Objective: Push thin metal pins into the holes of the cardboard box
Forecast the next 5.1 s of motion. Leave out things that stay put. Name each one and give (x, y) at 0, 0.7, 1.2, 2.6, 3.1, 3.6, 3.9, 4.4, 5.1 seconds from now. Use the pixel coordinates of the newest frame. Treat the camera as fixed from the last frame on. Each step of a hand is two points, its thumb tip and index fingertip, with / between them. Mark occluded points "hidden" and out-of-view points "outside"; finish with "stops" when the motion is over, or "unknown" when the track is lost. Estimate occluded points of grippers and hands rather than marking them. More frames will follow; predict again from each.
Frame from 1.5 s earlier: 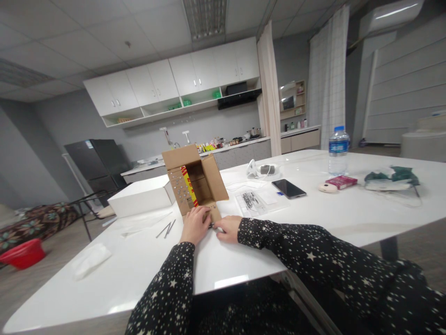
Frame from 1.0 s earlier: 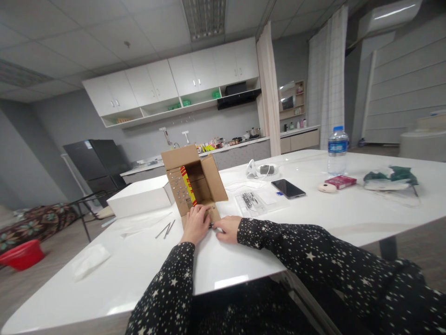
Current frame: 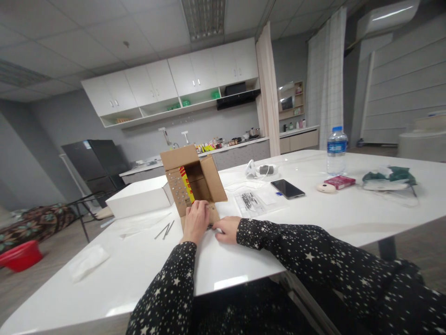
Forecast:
thin metal pin: hidden hidden (206, 208) (193, 209) hidden hidden hidden hidden hidden
left hand: (206, 210)/(208, 205) (205, 209)/(204, 209) (208, 209)/(208, 207) (193, 212)/(195, 209) (203, 212)/(203, 212) (203, 211)/(203, 210) (203, 212)/(203, 211) (201, 209)/(201, 209) (209, 216)/(210, 215)

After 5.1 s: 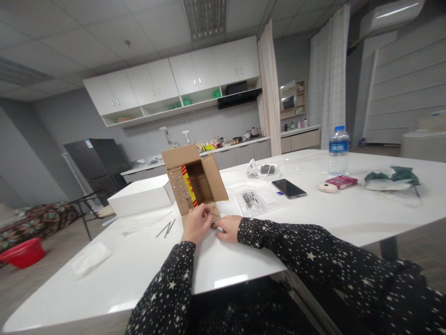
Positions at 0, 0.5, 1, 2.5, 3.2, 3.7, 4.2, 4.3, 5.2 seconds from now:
thin metal pin: hidden (212, 220) (208, 211) (193, 208) (188, 210) (187, 209) (188, 210) stops
left hand: (209, 215)/(210, 214) (210, 220)/(214, 219) (205, 214)/(207, 212) (195, 210)/(196, 210) (191, 212)/(192, 212) (189, 210)/(189, 211) (191, 211)/(190, 214) stops

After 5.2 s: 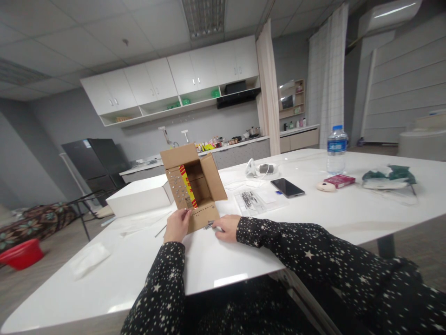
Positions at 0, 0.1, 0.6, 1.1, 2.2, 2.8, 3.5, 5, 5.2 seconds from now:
thin metal pin: (210, 222) (210, 222) (210, 222) (210, 222) (210, 223) (210, 223) (208, 222) (197, 211) (196, 211)
left hand: (190, 211)/(190, 216) (190, 211)/(191, 216) (191, 214)/(191, 213) (191, 214)/(190, 214) (208, 223)/(206, 226) (207, 226)/(207, 227) (206, 222)/(205, 224) (197, 213)/(197, 213) (197, 213)/(197, 214)

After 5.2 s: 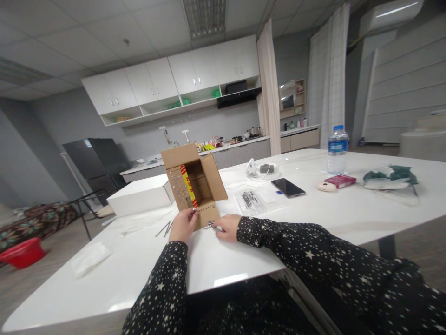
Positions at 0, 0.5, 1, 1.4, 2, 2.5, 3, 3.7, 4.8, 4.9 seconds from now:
left hand: (197, 213)/(198, 213) (194, 212)/(194, 215) (191, 212)/(192, 213) (192, 212)/(192, 213) (193, 213)/(194, 214) (193, 214)/(193, 213) (201, 218)/(201, 218) (208, 225)/(208, 228) stops

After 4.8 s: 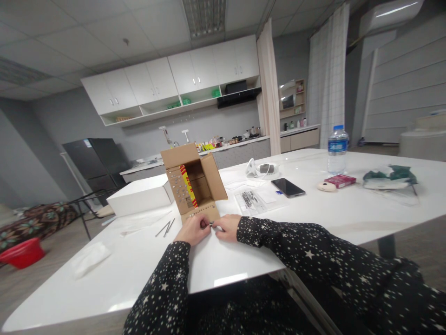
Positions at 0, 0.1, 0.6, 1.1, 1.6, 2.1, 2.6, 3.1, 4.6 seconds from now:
thin metal pin: (211, 224) (211, 224) (210, 222) (197, 210) (199, 209) (201, 211) (196, 211) stops
left hand: (208, 227)/(208, 228) (208, 227)/(208, 228) (208, 223)/(206, 224) (199, 213)/(199, 211) (201, 213)/(202, 210) (202, 214)/(204, 212) (198, 214)/(200, 213) (196, 215)/(198, 213) (200, 210)/(199, 213)

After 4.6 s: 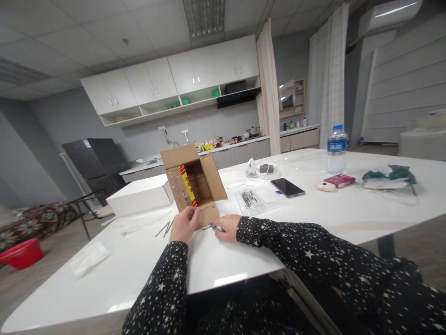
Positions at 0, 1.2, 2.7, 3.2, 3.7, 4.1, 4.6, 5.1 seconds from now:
left hand: (200, 210)/(199, 213) (192, 205)/(191, 210) (209, 227)/(209, 227) stops

